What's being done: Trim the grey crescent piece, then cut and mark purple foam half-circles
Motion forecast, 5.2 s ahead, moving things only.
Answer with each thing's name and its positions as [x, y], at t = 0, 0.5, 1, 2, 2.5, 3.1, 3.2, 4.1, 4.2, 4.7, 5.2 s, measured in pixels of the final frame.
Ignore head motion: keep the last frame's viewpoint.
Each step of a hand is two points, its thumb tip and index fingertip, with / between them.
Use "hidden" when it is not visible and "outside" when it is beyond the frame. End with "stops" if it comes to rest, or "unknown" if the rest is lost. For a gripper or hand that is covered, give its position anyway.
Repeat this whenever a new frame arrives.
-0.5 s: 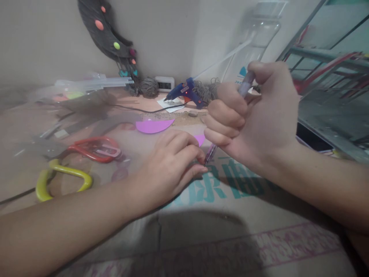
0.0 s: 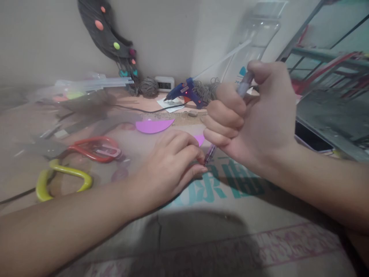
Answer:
lavender mechanical pencil: [229, 116] [226, 116] [239, 87] [215, 124] [214, 122] [212, 123] [213, 123] [217, 124] [217, 125] [222, 111] [206, 128]
purple foam half-circle: [198, 140] [198, 140] [185, 141] [181, 144] [177, 144] stops
left hand: [206, 168]/[199, 163] [209, 172]/[199, 163] [205, 173]/[199, 171] [202, 178]/[195, 165] [202, 179]/[195, 164] [201, 178]/[195, 163] [201, 178]/[195, 163] [201, 177]/[195, 164] [201, 177]/[196, 162] [201, 178]/[196, 164] [203, 179]/[200, 160]
right hand: [248, 52]/[253, 107] [266, 21]/[247, 111] [211, 73]/[197, 118] [183, 128]/[194, 129] [187, 129]/[198, 130] [187, 128]/[198, 130] [188, 128]/[198, 129] [185, 126]/[198, 129] [186, 127]/[197, 129] [197, 105]/[194, 109] [194, 118]/[192, 114]

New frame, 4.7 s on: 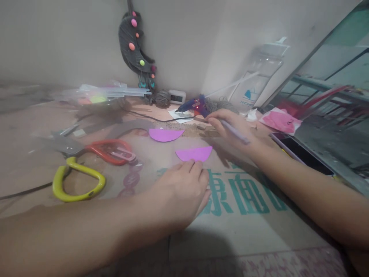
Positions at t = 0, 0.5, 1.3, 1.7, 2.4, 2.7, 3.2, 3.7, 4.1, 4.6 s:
lavender mechanical pencil: [231, 129] [214, 142] [210, 165] [216, 165] [215, 165] [206, 156] [229, 129] [227, 135] [223, 135] [220, 136]
left hand: [209, 190]/[203, 176] [210, 191]/[207, 172] [212, 191]/[206, 168] [213, 192]/[207, 166] [214, 193]/[208, 166] [212, 193]/[204, 168] [212, 193]/[206, 172] [209, 192]/[206, 169] [209, 193]/[203, 175] [208, 192]/[203, 176]
right hand: [208, 121]/[205, 124] [204, 131]/[202, 127] [198, 149]/[190, 151] [199, 149]/[191, 151] [198, 149]/[191, 151] [195, 138]/[190, 138] [208, 116]/[191, 125] [197, 136]/[202, 141] [196, 142]/[207, 144] [195, 142]/[205, 144]

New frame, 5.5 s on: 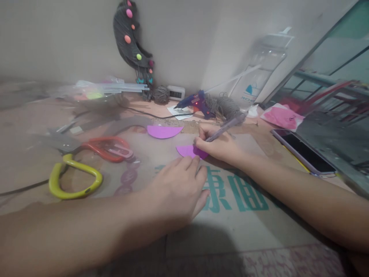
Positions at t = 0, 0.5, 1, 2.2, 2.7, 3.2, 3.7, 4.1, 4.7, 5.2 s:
lavender mechanical pencil: [220, 132] [223, 132] [221, 133] [230, 128] [222, 133] [220, 133] [218, 134] [220, 133] [221, 136] [219, 137]

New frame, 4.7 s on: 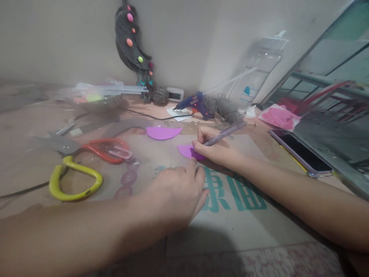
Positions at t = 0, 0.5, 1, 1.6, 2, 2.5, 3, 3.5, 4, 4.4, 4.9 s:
lavender mechanical pencil: [219, 137] [218, 137] [218, 136] [222, 137] [221, 136] [223, 134] [234, 121] [241, 126] [239, 137] [230, 133] [233, 137]
right hand: [194, 144]/[202, 144] [192, 145]/[202, 145] [196, 144]/[204, 145] [196, 144]/[206, 145] [196, 145]/[206, 146] [199, 144]/[207, 145] [206, 122]/[219, 128] [208, 124]/[215, 132] [204, 134]/[210, 137] [202, 137]/[211, 140] [199, 132]/[209, 137]

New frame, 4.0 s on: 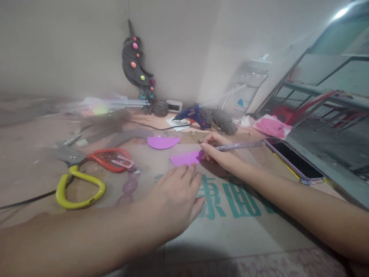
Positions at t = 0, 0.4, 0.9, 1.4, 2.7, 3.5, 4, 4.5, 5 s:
lavender mechanical pencil: [232, 146] [224, 143] [227, 146] [226, 139] hidden [225, 152] stops
left hand: [204, 197]/[199, 175] [203, 195]/[199, 177] [205, 195]/[199, 175] [203, 195]/[198, 177] [207, 196]/[200, 180] [203, 195]/[199, 177] [202, 194]/[196, 176] [200, 193]/[192, 172] [199, 194]/[191, 174]
right hand: [200, 144]/[206, 146] [198, 146]/[207, 149] [196, 142]/[205, 146] [205, 131]/[195, 137] unknown

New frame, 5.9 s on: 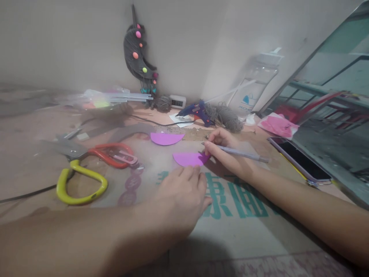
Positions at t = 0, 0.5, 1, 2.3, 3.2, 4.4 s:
lavender mechanical pencil: [234, 152] [233, 150] [229, 143] [226, 142] [231, 139] [225, 141]

